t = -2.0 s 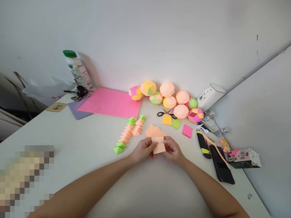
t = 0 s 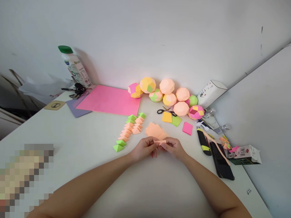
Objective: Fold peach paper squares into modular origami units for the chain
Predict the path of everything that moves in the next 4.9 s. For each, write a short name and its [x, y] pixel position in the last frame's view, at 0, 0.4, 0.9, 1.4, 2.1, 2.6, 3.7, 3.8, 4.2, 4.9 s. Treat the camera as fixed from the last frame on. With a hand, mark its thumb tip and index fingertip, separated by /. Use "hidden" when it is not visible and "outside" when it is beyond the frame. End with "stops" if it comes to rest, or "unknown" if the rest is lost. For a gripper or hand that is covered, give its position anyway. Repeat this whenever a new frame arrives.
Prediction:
left hand: [160, 142]/[160, 145] [161, 145]/[160, 148] [161, 146]/[159, 150] [158, 152]/[157, 153] [158, 151]/[157, 152] [160, 144]/[155, 143] [161, 146]/[164, 146] [161, 147]/[163, 147] [161, 146]/[155, 145] [161, 148]/[165, 142]
right hand: [162, 144]/[162, 149] [162, 144]/[161, 148] [162, 145]/[163, 150] [162, 149]/[163, 150] [162, 147]/[162, 150] [164, 145]/[163, 148] [165, 144]/[164, 144] [164, 144]/[164, 145] [162, 148]/[169, 151] [162, 148]/[168, 152]

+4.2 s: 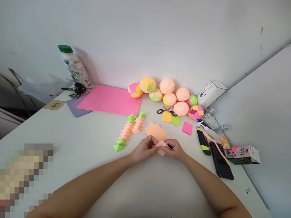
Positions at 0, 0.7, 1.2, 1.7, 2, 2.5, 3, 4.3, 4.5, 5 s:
left hand: [160, 146]/[155, 145] [160, 148]/[165, 141] [161, 146]/[160, 151] [161, 147]/[161, 152] [160, 147]/[159, 155] [160, 148]/[155, 155] [161, 146]/[160, 152] [158, 142]/[155, 145] [155, 140]/[152, 143] [158, 146]/[157, 148]
right hand: [162, 148]/[169, 151] [162, 148]/[168, 152] [162, 146]/[165, 146] [162, 145]/[162, 144] [162, 145]/[161, 146] [162, 147]/[163, 146] [166, 142]/[164, 144] [163, 144]/[161, 145] [163, 143]/[161, 144] [161, 146]/[160, 149]

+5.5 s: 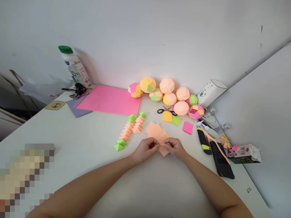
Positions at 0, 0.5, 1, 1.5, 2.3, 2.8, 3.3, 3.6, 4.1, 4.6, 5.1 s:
left hand: [159, 145]/[159, 147] [158, 148]/[158, 149] [159, 142]/[157, 143] [156, 140]/[154, 139] [159, 147]/[164, 141] [161, 149]/[166, 143] [159, 147]/[164, 142] [159, 146]/[163, 143] [159, 146]/[162, 140] [159, 145]/[161, 142] [160, 145]/[159, 151]

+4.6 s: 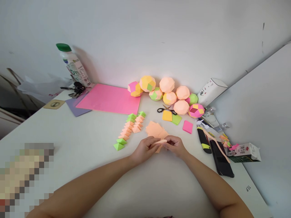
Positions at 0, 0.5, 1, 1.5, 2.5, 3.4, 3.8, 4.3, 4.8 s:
left hand: [159, 144]/[161, 141] [160, 144]/[159, 150] [160, 144]/[158, 151] [160, 145]/[153, 152] [160, 144]/[157, 151] stops

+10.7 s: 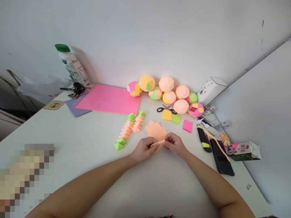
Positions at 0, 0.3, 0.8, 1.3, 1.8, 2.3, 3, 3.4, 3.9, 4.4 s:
left hand: [159, 144]/[153, 150] [160, 144]/[154, 150] [160, 144]/[155, 151] [160, 145]/[157, 151] [161, 145]/[158, 151] [161, 144]/[159, 148] [160, 142]/[157, 146] [159, 140]/[159, 142] [159, 141]/[159, 144] [157, 145]/[158, 146]
right hand: [164, 142]/[165, 141] [164, 143]/[165, 143] [164, 143]/[165, 144] [165, 142]/[166, 145] [163, 143]/[162, 145] [163, 144]/[162, 145] [163, 144]/[162, 145] [165, 140]/[164, 142] [163, 142]/[162, 143] [162, 145]/[161, 147]

